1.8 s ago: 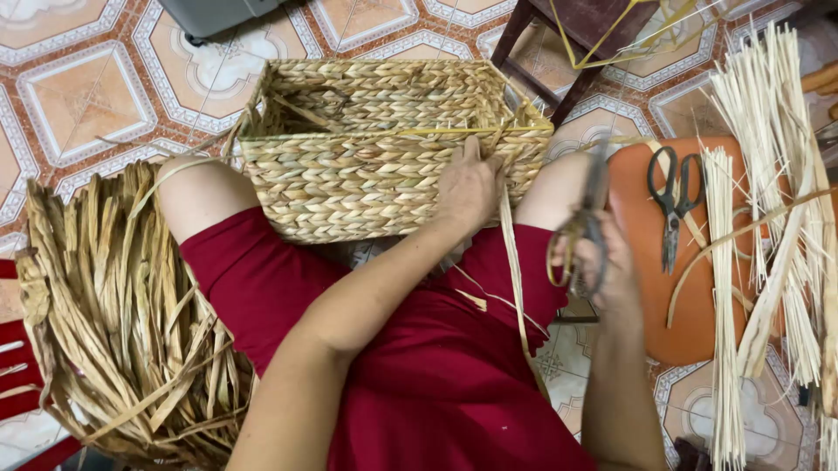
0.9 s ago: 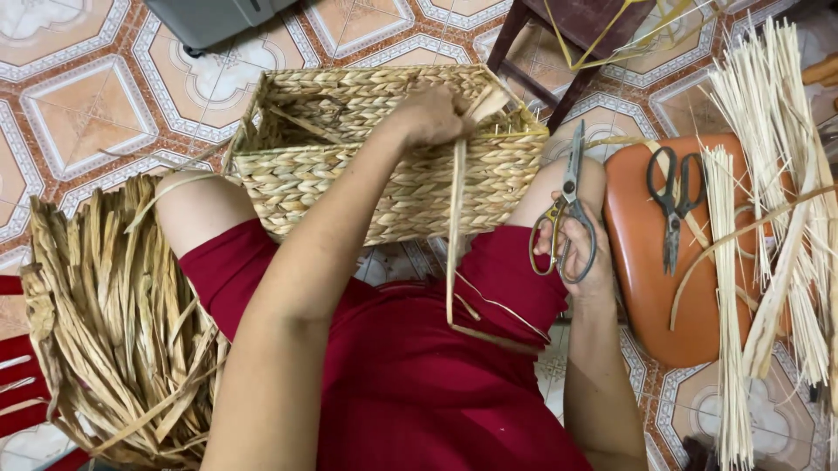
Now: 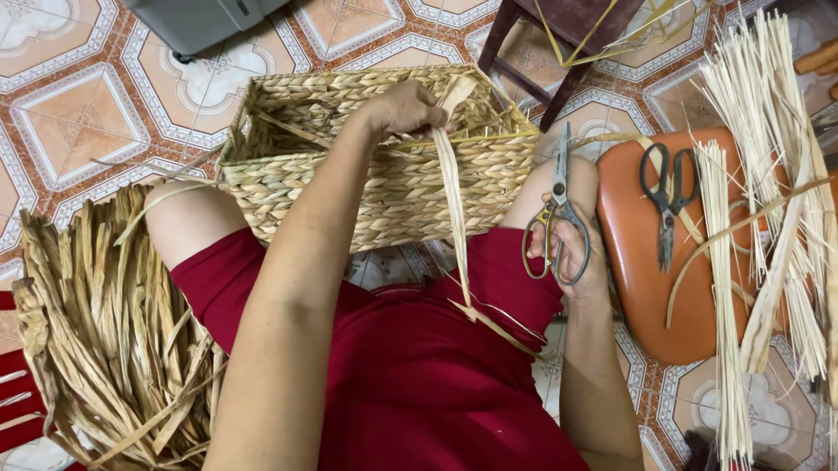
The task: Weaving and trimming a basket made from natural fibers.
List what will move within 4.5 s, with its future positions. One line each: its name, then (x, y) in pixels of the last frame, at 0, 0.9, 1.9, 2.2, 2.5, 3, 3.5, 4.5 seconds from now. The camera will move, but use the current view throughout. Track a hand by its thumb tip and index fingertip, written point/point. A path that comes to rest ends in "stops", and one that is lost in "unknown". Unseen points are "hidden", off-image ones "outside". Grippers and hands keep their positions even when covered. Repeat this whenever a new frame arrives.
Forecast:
large gray-handled scissors: (559, 209) (491, 236) (482, 236) (500, 223) (499, 221) (498, 219) (499, 255) (496, 240)
long dried fiber strip: (453, 203) (458, 245) (460, 264) (461, 268) (462, 268) (476, 262) (470, 254) (472, 275)
left hand: (452, 124)/(445, 126) (456, 186)/(445, 200) (463, 220)/(454, 231) (468, 226)/(470, 234) (467, 221)/(468, 220) (454, 220)/(462, 227) (460, 218)/(456, 219) (468, 230)/(464, 233)
right hand: (561, 222)/(546, 199) (472, 263)/(493, 203) (461, 264)/(477, 216) (481, 259)/(493, 213) (463, 259)/(483, 213) (487, 255)/(477, 222) (479, 282)/(483, 227) (482, 270)/(486, 227)

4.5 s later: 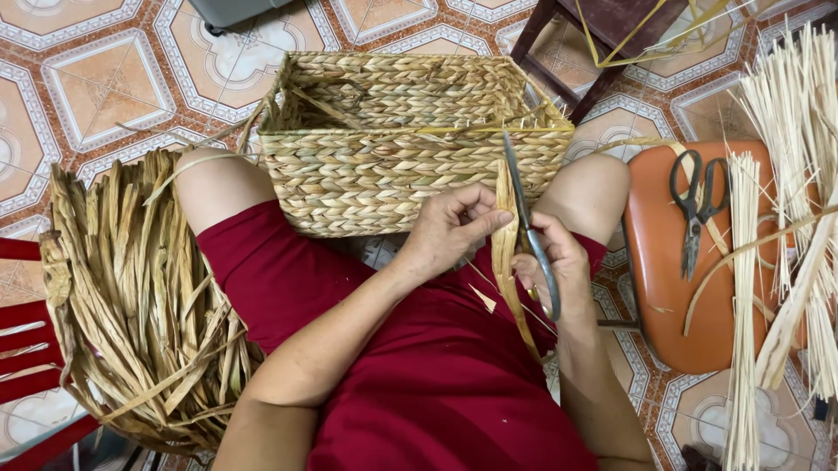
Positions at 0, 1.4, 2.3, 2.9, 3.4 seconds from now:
large gray-handled scissors: (529, 229) (512, 240) (547, 218) (626, 211) (617, 286)
long dried fiber strip: (504, 262) (501, 266) (473, 227) (340, 144) (324, 148)
left hand: (504, 216)/(500, 219) (490, 214)/(488, 210) (438, 157)/(437, 163) (75, 55)/(101, 50) (99, 74)/(114, 72)
right hand: (513, 258)/(518, 216) (491, 264)/(509, 220) (509, 248)/(537, 206) (607, 250)/(615, 202) (621, 282)/(594, 273)

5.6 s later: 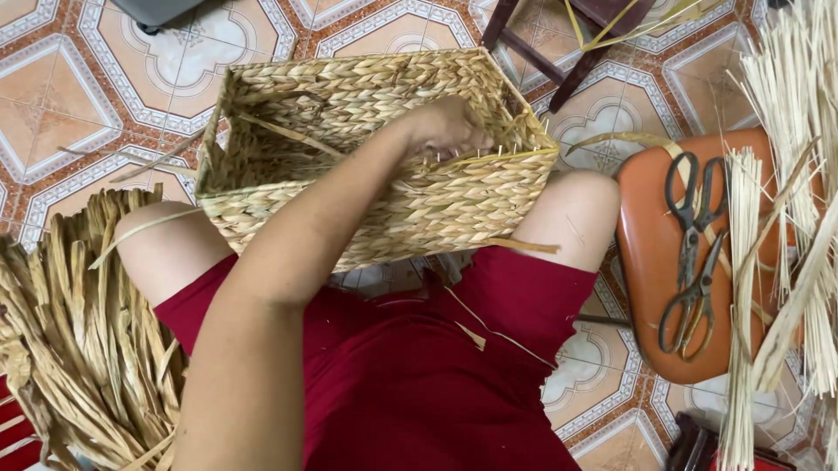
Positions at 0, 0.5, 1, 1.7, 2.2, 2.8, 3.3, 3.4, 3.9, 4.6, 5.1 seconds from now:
long dried fiber strip: hidden (613, 306) (583, 295) (416, 172) (550, 276) (513, 262) (548, 279) (549, 275) (407, 176) (401, 163) (505, 240)
left hand: (491, 140)/(471, 144) (382, 145)/(381, 130) (373, 182)/(378, 171) (361, 181)/(377, 176) (363, 179)/(377, 171) (365, 180)/(376, 172) (361, 176)/(378, 167) (361, 178)/(378, 169) (382, 174)/(376, 174) (388, 176)/(379, 177) (384, 169)/(377, 173)

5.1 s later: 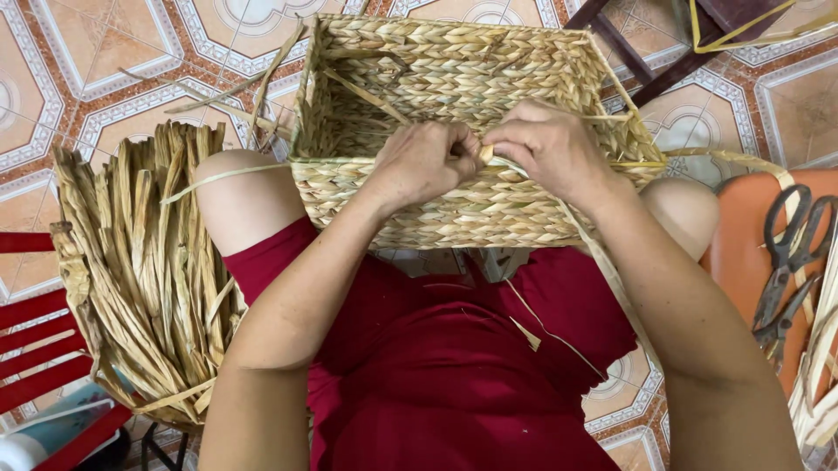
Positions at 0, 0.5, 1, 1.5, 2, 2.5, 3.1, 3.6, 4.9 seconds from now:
long dried fiber strip: (596, 255) (585, 235) (579, 227) (592, 240) (583, 236) (583, 235) (590, 244) (493, 165) (580, 203)
left hand: (480, 156)/(469, 159) (476, 177)/(463, 151) (473, 168)/(460, 133) (480, 162)/(471, 149) (476, 152)/(470, 148) (475, 149)/(470, 146) (474, 150)/(469, 155) (474, 163)/(475, 159) (482, 154)/(473, 162)
right hand: (492, 150)/(489, 142) (487, 145)/(483, 139) (482, 146)/(475, 139) (486, 152)/(473, 151) (489, 145)/(483, 143) (488, 147)/(491, 154) (479, 170)/(493, 164) (498, 171)/(506, 161) (621, 230)/(626, 209)

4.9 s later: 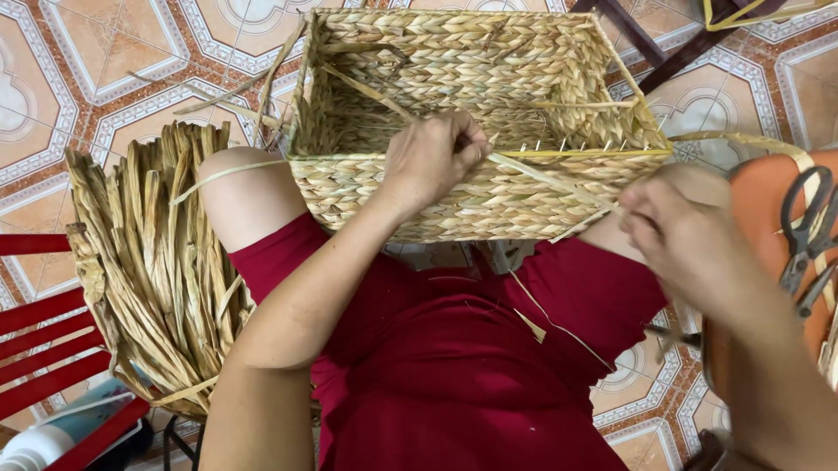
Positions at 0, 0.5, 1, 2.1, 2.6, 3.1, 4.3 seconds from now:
long dried fiber strip: (583, 194) (661, 178) (569, 38) (518, 50) (507, 56) (498, 56) (490, 55)
left hand: (483, 146)/(474, 155) (484, 163)/(481, 150) (486, 154)/(479, 162) (483, 139)/(471, 138) (481, 140)/(471, 137) (484, 140)/(468, 143) (485, 142)/(471, 148)

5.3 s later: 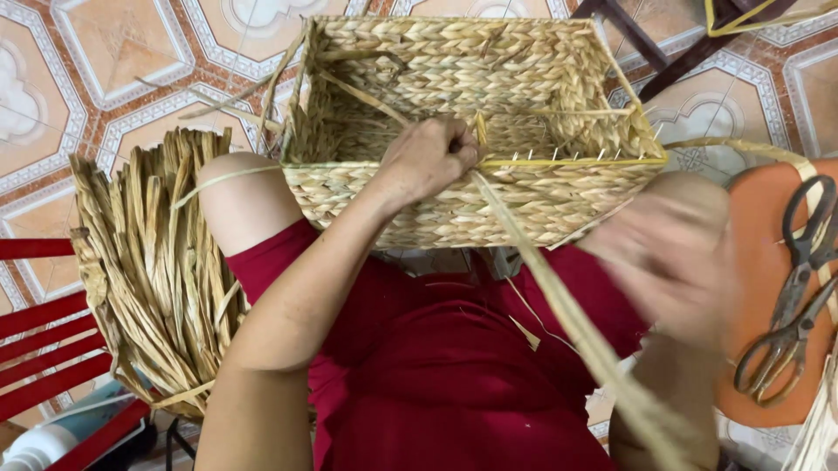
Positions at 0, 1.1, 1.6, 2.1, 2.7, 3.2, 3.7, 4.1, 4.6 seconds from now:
long dried fiber strip: (557, 298) (626, 93) (567, 67) (588, 99) (559, 90) (515, 105) (550, 267) (534, 289) (630, 117)
left hand: (475, 151)/(465, 159) (471, 173)/(480, 156) (499, 158)/(478, 172) (498, 172)/(487, 162) (488, 177)/(479, 154) (487, 151)/(475, 166) (481, 153)/(472, 159) (479, 148)/(468, 162) (484, 175)/(485, 159)
right hand: (610, 259)/(607, 223) (813, 16)/(771, 54) unknown

